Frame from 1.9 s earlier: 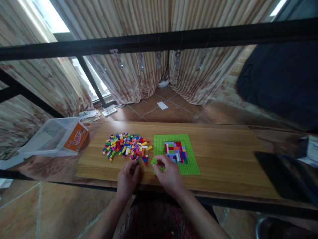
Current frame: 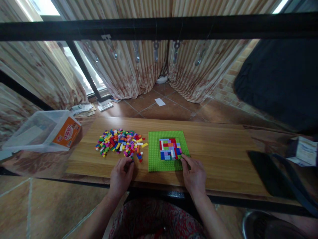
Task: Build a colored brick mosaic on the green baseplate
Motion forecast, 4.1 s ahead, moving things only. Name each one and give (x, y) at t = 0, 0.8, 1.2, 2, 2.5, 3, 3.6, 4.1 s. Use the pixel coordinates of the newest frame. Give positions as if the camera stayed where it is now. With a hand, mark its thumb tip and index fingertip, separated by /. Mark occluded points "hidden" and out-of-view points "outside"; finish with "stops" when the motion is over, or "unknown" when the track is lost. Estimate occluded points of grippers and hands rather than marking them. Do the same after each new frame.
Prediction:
small red brick: (141, 160) (141, 160) (141, 160) (140, 162) (144, 164) (184, 154) (180, 151) (180, 153)
right hand: (183, 159)/(181, 155) (179, 156)/(178, 156) (188, 156)/(187, 152) (143, 163)/(142, 163) (145, 164)/(144, 166) (183, 155)/(183, 155) (180, 153)/(179, 153) (180, 153)/(180, 154)

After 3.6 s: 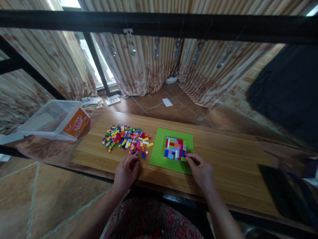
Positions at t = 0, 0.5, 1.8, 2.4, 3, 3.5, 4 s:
right hand: (187, 157)/(185, 157) (186, 157)/(185, 158) (187, 156)/(184, 157) (185, 155)/(185, 158) (183, 155)/(182, 155) (179, 163)/(175, 162) (152, 147)/(147, 145)

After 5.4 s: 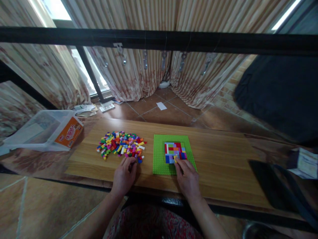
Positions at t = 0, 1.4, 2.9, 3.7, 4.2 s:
small blue brick: (140, 161) (140, 161) (140, 161) (147, 164) (152, 167)
right hand: (177, 164)/(174, 158) (177, 155)/(187, 148) (150, 163)/(145, 162) (140, 162)/(138, 165) (153, 166)/(150, 165)

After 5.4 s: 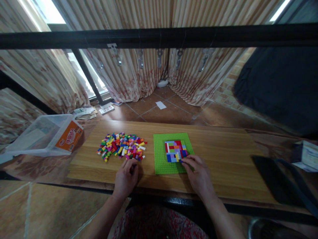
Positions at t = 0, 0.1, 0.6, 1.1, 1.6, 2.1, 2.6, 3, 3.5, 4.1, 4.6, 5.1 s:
small orange brick: hidden hidden hidden hidden hidden (145, 144) (145, 144) (143, 142) (142, 146) (173, 160) (183, 158) (186, 157)
right hand: (183, 162)/(181, 161) (182, 162)/(180, 160) (181, 159)/(180, 159) (182, 157)/(183, 157) (181, 156)/(183, 158) (182, 161)/(183, 161) (162, 156)/(161, 155) (144, 141)/(141, 140) (141, 145)/(140, 147) (174, 163)/(170, 161) (184, 157)/(183, 156) (188, 159)/(185, 156)

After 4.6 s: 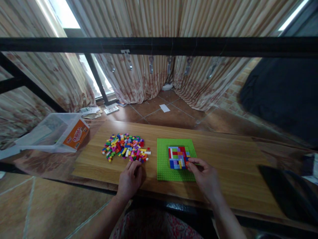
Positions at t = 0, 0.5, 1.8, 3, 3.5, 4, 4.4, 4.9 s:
long yellow brick: (180, 163) (180, 163) hidden hidden hidden (186, 156) (185, 157) (184, 159)
small orange brick: (187, 163) (191, 162) (176, 163) hidden hidden hidden hidden hidden
left hand: (140, 167)/(142, 168) (141, 168)/(142, 168) (140, 168)/(143, 167) (141, 168)/(142, 166) (140, 168)/(142, 168) (140, 167)/(142, 166) (143, 168)/(142, 165) (152, 165)/(154, 164)
right hand: (188, 162)/(187, 161) (192, 164)/(188, 161) (178, 161)/(178, 163) (181, 160)/(185, 152) (174, 162)/(188, 151) (192, 162)/(189, 145) (183, 167)/(187, 158) (188, 175)/(189, 164)

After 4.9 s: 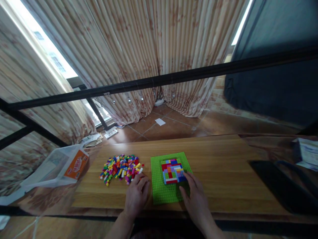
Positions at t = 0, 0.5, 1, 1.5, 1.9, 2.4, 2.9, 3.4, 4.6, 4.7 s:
clump of orange, blue and purple bricks: hidden hidden hidden hidden hidden (118, 168) (145, 191) (158, 195) (158, 200) (157, 198)
left hand: (147, 181)/(150, 180) (145, 182)/(149, 181) (143, 184)/(147, 182) (144, 184)/(147, 182) (126, 173)/(125, 169) (121, 164)/(123, 165) (144, 184)/(148, 184) (155, 193)/(157, 196) (157, 196)/(157, 201) (152, 194)/(153, 200)
right hand: (183, 185)/(183, 173) (184, 189)/(184, 177) (185, 189)/(185, 175) (192, 197)/(193, 181) (190, 184)/(191, 174) (183, 180)/(187, 170) (151, 188)/(148, 179) (158, 200)/(157, 195) (159, 195)/(160, 201) (159, 192)/(160, 199)

